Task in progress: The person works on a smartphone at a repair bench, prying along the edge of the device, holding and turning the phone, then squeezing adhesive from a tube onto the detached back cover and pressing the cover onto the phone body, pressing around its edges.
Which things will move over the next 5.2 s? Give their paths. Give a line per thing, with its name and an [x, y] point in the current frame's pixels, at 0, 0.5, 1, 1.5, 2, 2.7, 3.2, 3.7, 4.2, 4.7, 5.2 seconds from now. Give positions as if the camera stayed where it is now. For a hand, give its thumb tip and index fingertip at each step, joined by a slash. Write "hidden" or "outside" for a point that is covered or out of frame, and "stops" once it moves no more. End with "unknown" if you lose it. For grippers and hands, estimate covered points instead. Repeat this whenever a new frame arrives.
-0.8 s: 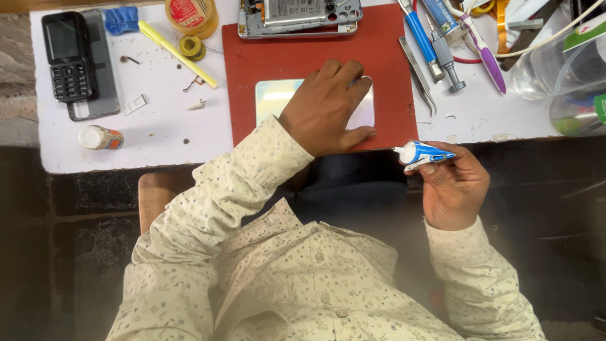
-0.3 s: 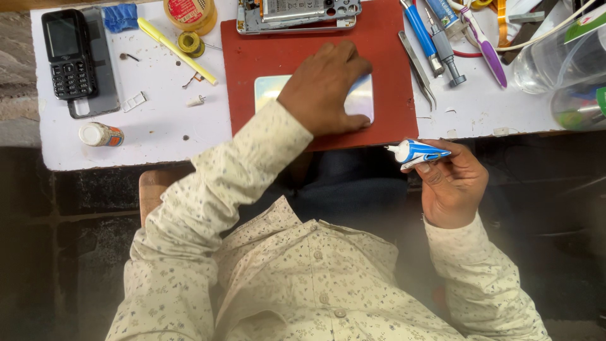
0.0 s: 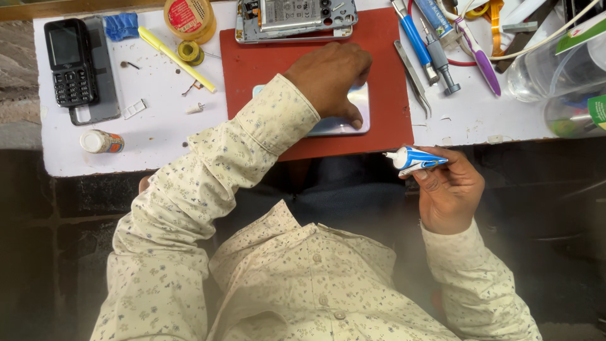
blue and white adhesive tube: [416, 160] [418, 158] [427, 129] [420, 102] [419, 103] [401, 60] stops
left hand: [356, 127]/[354, 84] [354, 129]/[361, 80] [348, 142]/[365, 84] [352, 146]/[359, 88] [352, 147]/[363, 87] [334, 147]/[327, 83] [332, 147]/[335, 100] [339, 136]/[337, 97] [339, 135]/[334, 100] [337, 136]/[337, 102] [340, 133]/[350, 91]
right hand: [419, 170]/[425, 151] [420, 170]/[427, 150] [427, 145]/[436, 124] [418, 119]/[429, 100] [417, 120]/[428, 100] [409, 93]/[431, 65] [361, 130]/[372, 98] [352, 133]/[359, 97] [353, 127]/[374, 103] [358, 126]/[387, 109] [408, 81]/[421, 83]

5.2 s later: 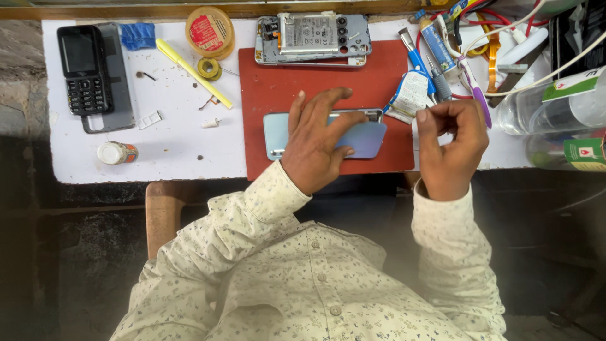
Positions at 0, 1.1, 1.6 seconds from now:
left hand: [348, 154]/[362, 119] [362, 165]/[363, 99] [365, 167]/[362, 97]
right hand: [414, 113]/[426, 116] [380, 139]/[373, 121] [382, 134]/[372, 127]

